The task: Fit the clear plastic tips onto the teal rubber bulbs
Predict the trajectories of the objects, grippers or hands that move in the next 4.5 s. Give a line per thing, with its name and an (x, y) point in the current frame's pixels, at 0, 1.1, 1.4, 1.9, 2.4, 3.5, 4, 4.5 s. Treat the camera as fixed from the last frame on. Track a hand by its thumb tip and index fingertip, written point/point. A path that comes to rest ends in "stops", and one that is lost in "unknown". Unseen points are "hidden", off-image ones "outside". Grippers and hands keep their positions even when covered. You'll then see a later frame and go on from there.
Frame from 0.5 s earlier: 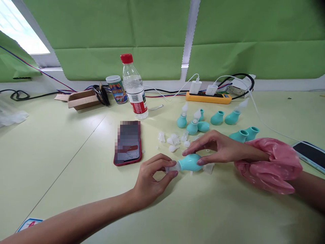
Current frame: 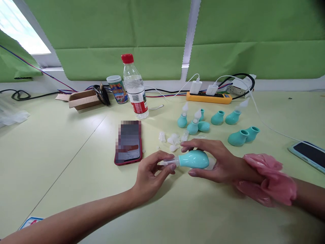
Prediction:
teal rubber bulb: (194, 160) (195, 166) (196, 168) (197, 170) (198, 172) (202, 160) (204, 161) (202, 164)
clear plastic connector tip: (171, 161) (175, 169) (176, 171) (178, 175) (179, 176) (183, 156) (184, 159) (184, 161)
translucent white nozzle tip: hidden (167, 160) (167, 160) (167, 160) (167, 160) (166, 157) (172, 160) (175, 162)
left hand: (175, 167)/(174, 161) (179, 175)/(179, 169) (179, 177)/(180, 168) (180, 182)/(185, 168) (180, 182)/(185, 169) (169, 158)/(172, 153) (173, 165)/(176, 156) (178, 168)/(178, 162)
right hand: (192, 174)/(181, 147) (185, 165)/(181, 160) (183, 162)/(180, 163) (182, 162)/(180, 167) (183, 164)/(180, 170) (198, 164)/(190, 154) (191, 166)/(189, 158) (188, 170)/(187, 163)

